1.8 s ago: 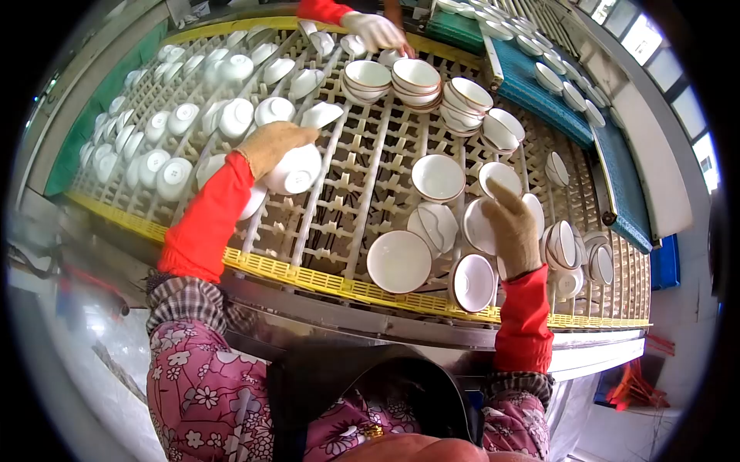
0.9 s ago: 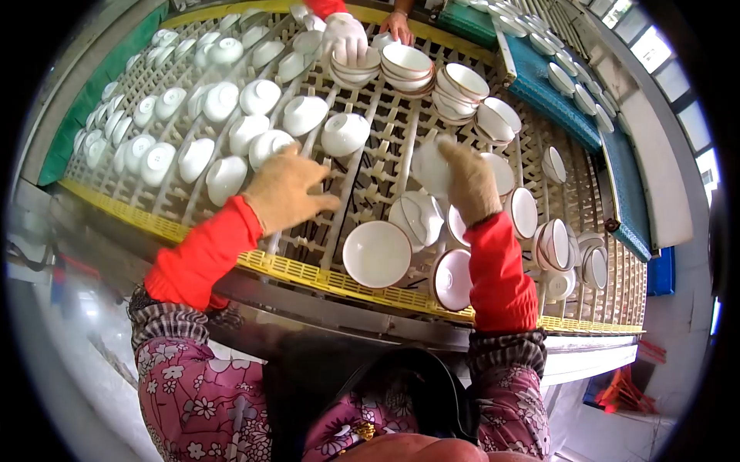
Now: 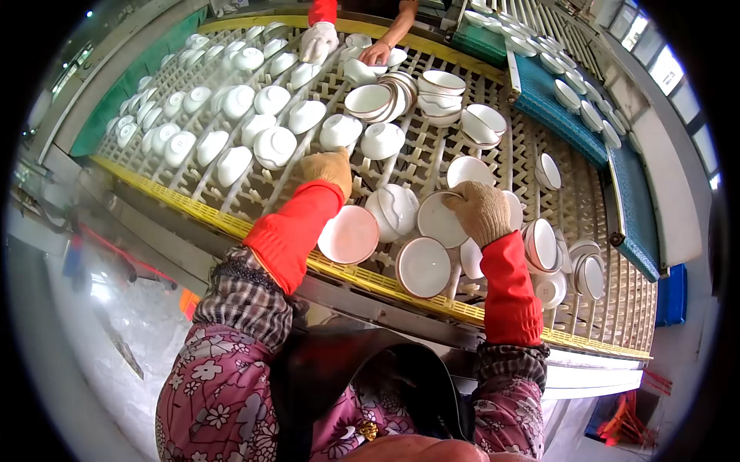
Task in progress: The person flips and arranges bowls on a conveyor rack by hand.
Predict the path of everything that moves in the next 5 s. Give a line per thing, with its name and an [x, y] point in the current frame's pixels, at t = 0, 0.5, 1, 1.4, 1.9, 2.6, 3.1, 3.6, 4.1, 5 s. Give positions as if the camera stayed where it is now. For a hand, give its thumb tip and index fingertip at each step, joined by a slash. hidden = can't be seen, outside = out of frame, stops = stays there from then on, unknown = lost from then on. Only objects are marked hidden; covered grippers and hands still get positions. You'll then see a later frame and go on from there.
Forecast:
white bowl: [348, 234] [348, 234] [348, 234] [356, 240] [292, 189] [227, 165] [250, 178] stops
white bowl: [442, 218] [337, 128] stops
white bowl: [469, 174] [463, 173] [427, 162] [378, 135] stops
white bowl: [509, 210] [509, 210] [509, 210] [502, 208] [495, 205] [414, 155] stops
white bowl: [423, 267] [423, 267] [423, 267] [423, 267] [423, 267] [423, 267] [423, 267] [469, 243] [434, 216] [434, 216]
white bowl: [542, 244] [542, 244] [542, 244] [542, 244] [542, 244] [542, 244] [531, 232] [517, 219] [451, 180] [483, 197]
left hand: [335, 172]/[334, 156] [335, 169]/[331, 163] [301, 151]/[302, 146] [368, 246]/[353, 220] [286, 169]/[288, 155] [264, 169]/[250, 154] [389, 231]/[405, 198] [448, 257]/[446, 237] [393, 134]/[384, 109] [489, 182]/[499, 184]
right hand: [447, 197]/[457, 195] [445, 192]/[456, 175] [431, 177]/[436, 148] [463, 199]/[483, 167] [480, 211]/[490, 208] [410, 182]/[423, 164] [513, 229]/[532, 211] [515, 220]/[518, 206] [497, 225]/[515, 206] [511, 230]/[520, 221]

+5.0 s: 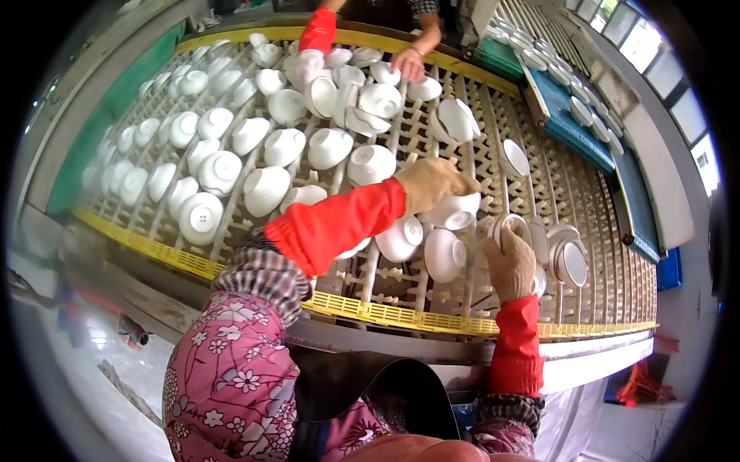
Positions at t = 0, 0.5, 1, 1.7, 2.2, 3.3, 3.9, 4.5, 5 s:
white bowl: [454, 208] [451, 186] [445, 176] [445, 176] [456, 182] [454, 190] stops
white bowl: [512, 233] [507, 233] [518, 218] [494, 192] stops
white bowl: hidden hidden hidden [534, 225] [534, 225] [534, 225] [532, 223] [375, 127] hidden
white bowl: [379, 102] [379, 102] [379, 116] [395, 106] [344, 115] hidden hidden hidden hidden
white bowl: [570, 262] [570, 262] [570, 262] [570, 262] [570, 262] hidden [557, 252] [566, 256] [535, 199]
left hand: [460, 191]/[471, 191] [458, 152]/[445, 167] [379, 135]/[359, 124] [409, 119]/[394, 104] [478, 165]/[468, 156] [495, 274]/[505, 241] [528, 246]/[519, 233] [377, 124]/[349, 108] [525, 262]/[535, 233]
right hand: [488, 241]/[497, 229] [493, 238]/[499, 241] [542, 221]/[543, 204] [487, 257]/[497, 237] [491, 256]/[496, 243] [542, 244]/[550, 227] [555, 266]/[568, 240] [560, 272]/[563, 273] [565, 222]/[567, 212]

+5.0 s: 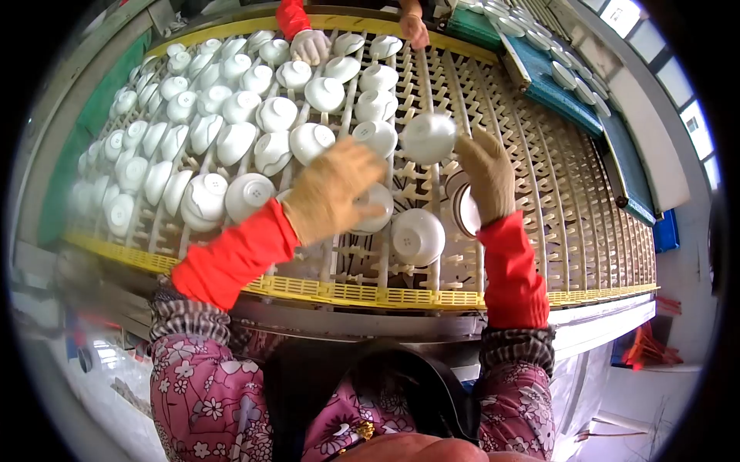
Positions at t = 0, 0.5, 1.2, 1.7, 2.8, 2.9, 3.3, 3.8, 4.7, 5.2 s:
white bowl: [428, 137] [411, 155] stops
white bowl: [468, 208] [487, 201] [510, 225] [525, 144] [452, 139] stops
left hand: [379, 208]/[382, 169] [440, 243]/[432, 190] [495, 167]/[474, 165] [472, 197]/[467, 182] [431, 251]/[431, 200] [462, 282]/[460, 237] [450, 263]/[453, 225] [240, 180]/[197, 200] [206, 186]/[188, 173] [171, 186]/[152, 192]
right hand: [458, 154]/[459, 142] [482, 232]/[488, 229] [506, 257]/[510, 254] [534, 159]/[543, 142] [539, 237]/[534, 226] [538, 240]/[534, 227] [526, 235]/[518, 232] [534, 240]/[527, 239] [537, 237]/[530, 229] [541, 239]/[532, 230]

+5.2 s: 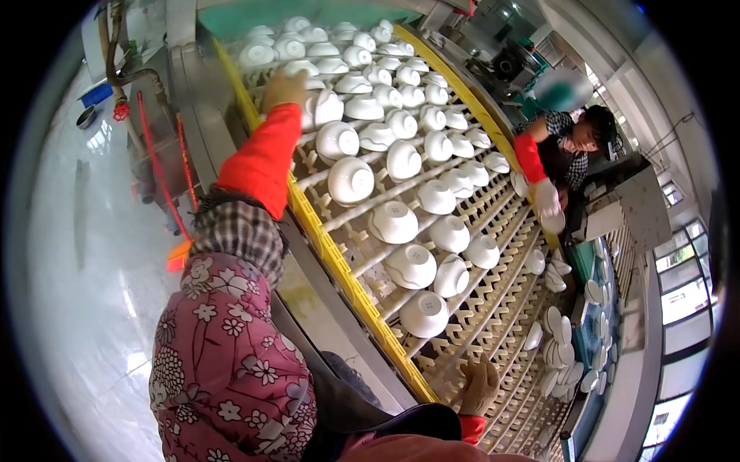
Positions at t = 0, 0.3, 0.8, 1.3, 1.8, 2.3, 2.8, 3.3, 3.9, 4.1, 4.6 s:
white bowl: hidden hidden [322, 102] [340, 89] [482, 299] [477, 297] stops
white bowl: hidden hidden hidden hidden outside outside [517, 459] [513, 442] [504, 433] [501, 431] [444, 338]
white bowl: hidden hidden hidden hidden hidden hidden hidden hidden [541, 403] [521, 407] [505, 424]
left hand: [312, 83]/[296, 71] [317, 85]/[289, 83] [330, 102]/[327, 90] [341, 89]/[342, 70] [512, 287]/[500, 285] [488, 346]/[504, 332] [486, 439]/[515, 421] [476, 443]/[509, 435] [485, 441]/[491, 438] [485, 437]/[491, 435] [459, 333]/[434, 314]
right hand: [482, 366]/[480, 357] [480, 367]/[481, 358] [476, 363]/[479, 356] [474, 367]/[474, 358] [474, 379]/[471, 368] [529, 398]/[531, 393] [523, 459]/[521, 460] [557, 412]/[558, 408] [554, 403]/[547, 397] [538, 414]/[536, 400] [511, 434]/[523, 413]

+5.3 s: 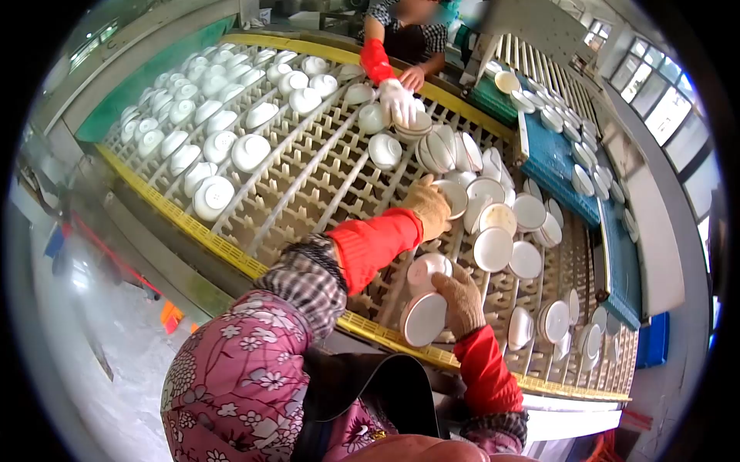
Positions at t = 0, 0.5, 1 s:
white bowl: [449, 199] [296, 113] [248, 153]
white bowl: [429, 274] [434, 259] [302, 130]
left hand: [447, 231]/[436, 211] [306, 115]/[297, 90] [258, 131]/[241, 127]
right hand: [436, 278]/[429, 262] [447, 242]/[443, 223] [380, 166]/[387, 152]

